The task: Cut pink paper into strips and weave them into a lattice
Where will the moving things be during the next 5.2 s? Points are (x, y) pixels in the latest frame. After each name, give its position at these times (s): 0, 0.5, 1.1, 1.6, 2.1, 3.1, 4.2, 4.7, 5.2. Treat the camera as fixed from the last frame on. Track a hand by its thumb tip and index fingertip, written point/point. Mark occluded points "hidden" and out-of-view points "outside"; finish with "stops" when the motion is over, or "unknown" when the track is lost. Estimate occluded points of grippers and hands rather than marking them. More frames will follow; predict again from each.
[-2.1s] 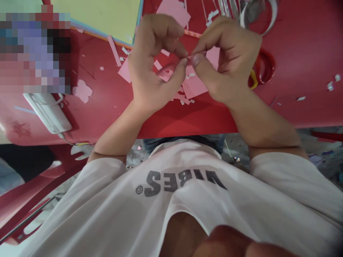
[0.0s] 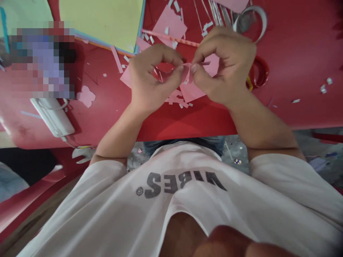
fringed pink paper panel: (186, 70) (188, 67) (182, 65) (184, 63) (184, 69) (185, 73) (185, 75) stops
left hand: (190, 72)/(181, 69) (179, 68)/(171, 46) (174, 62)/(169, 42) (181, 69)/(175, 40) (187, 78)/(183, 49) (185, 70)/(180, 47) (189, 73)/(185, 57) (189, 83)/(182, 58) (188, 74)/(187, 59)
right hand: (191, 71)/(195, 73) (204, 59)/(206, 60) (187, 74)/(186, 64) (198, 63)/(190, 65) (181, 70)/(191, 69) (190, 71)/(191, 70) (191, 69)/(189, 74) stops

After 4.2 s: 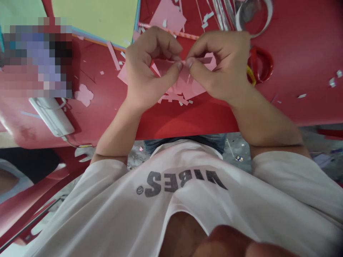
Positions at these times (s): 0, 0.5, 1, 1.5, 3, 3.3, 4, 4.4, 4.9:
fringed pink paper panel: (183, 71) (184, 72) (183, 71) (181, 70) (182, 70) (183, 71) (184, 69) (184, 62) (183, 52)
left hand: (187, 68)/(183, 51) (188, 79)/(180, 52) (186, 69)/(184, 53) (181, 68)/(176, 47) (183, 64)/(178, 51) (187, 66)/(181, 58) (182, 63)/(176, 52) (178, 59)/(173, 39) (165, 56)/(169, 54)
right hand: (189, 64)/(188, 69) (190, 61)/(186, 68) (189, 62)/(189, 69) (188, 71)/(189, 57) (189, 56)/(193, 47) (191, 63)/(196, 54) (194, 56)/(198, 46) (205, 35)/(215, 26) (210, 35)/(220, 17)

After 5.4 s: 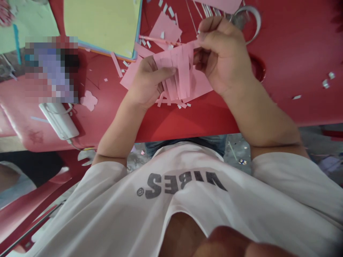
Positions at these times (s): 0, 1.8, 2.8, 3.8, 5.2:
fringed pink paper panel: (178, 69) (175, 70) (178, 72) (167, 64) (154, 44)
left hand: (176, 73)/(178, 65) (172, 71)/(173, 51) (175, 64)/(177, 63) (157, 48)/(154, 48) (133, 39)/(136, 19)
right hand: (199, 42)/(203, 29) (180, 70)/(186, 53) (186, 70)/(189, 45) (200, 32)/(197, 38) (158, 103)/(158, 97)

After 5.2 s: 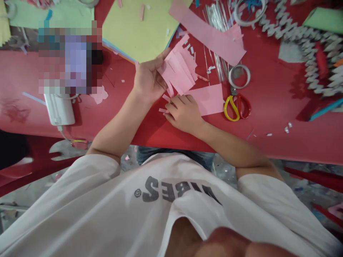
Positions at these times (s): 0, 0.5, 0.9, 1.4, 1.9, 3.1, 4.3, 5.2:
fringed pink paper panel: (178, 69) (178, 69) (176, 63) (185, 83) (194, 94) hidden (188, 74) (189, 75)
narrow pink paper strip: hidden hidden (185, 109) (205, 90) (206, 85) (241, 63) (220, 96) (205, 94)
left hand: (164, 60)/(171, 48) (162, 60)/(171, 48) (157, 56)/(167, 38) (174, 63)/(184, 62) (188, 88)/(193, 86) unknown
right hand: (166, 112)/(167, 108) (167, 114)/(169, 110) (187, 98)/(188, 104) (217, 71)/(205, 80) (213, 69)/(208, 78) (253, 53)/(235, 66) (227, 69)/(220, 72) (216, 70)/(215, 77)

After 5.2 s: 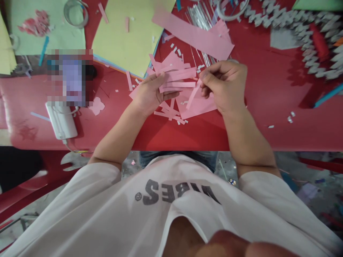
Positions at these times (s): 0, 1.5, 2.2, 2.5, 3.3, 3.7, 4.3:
fringed pink paper panel: (176, 79) (177, 85) (179, 88) stops
narrow pink paper strip: (192, 95) (189, 84) (184, 85) (182, 85) (182, 86) (178, 90) (178, 92)
left hand: (168, 71)/(173, 74) (175, 86)/(180, 78) (185, 92)/(179, 92) (183, 89)/(181, 90) (179, 86)/(178, 92) (174, 81)/(178, 87) (169, 74)/(181, 82)
right hand: (199, 71)/(200, 78) (196, 75)/(196, 76) (197, 72)/(193, 78) (191, 77)/(196, 74) (189, 80)/(195, 77) (188, 82)/(195, 80) (192, 79)/(197, 85)

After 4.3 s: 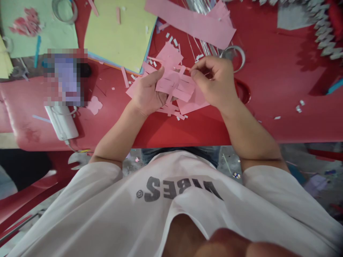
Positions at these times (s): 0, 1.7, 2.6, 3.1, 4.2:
fringed pink paper panel: (175, 83) (175, 82) (178, 90) (179, 94) (179, 97)
narrow pink paper strip: (175, 86) hidden (179, 92) (179, 93) (179, 89)
right hand: (189, 70)/(195, 77) (188, 81)/(195, 61) (181, 80)/(190, 87) (183, 85)/(188, 87) (186, 77)/(189, 72)

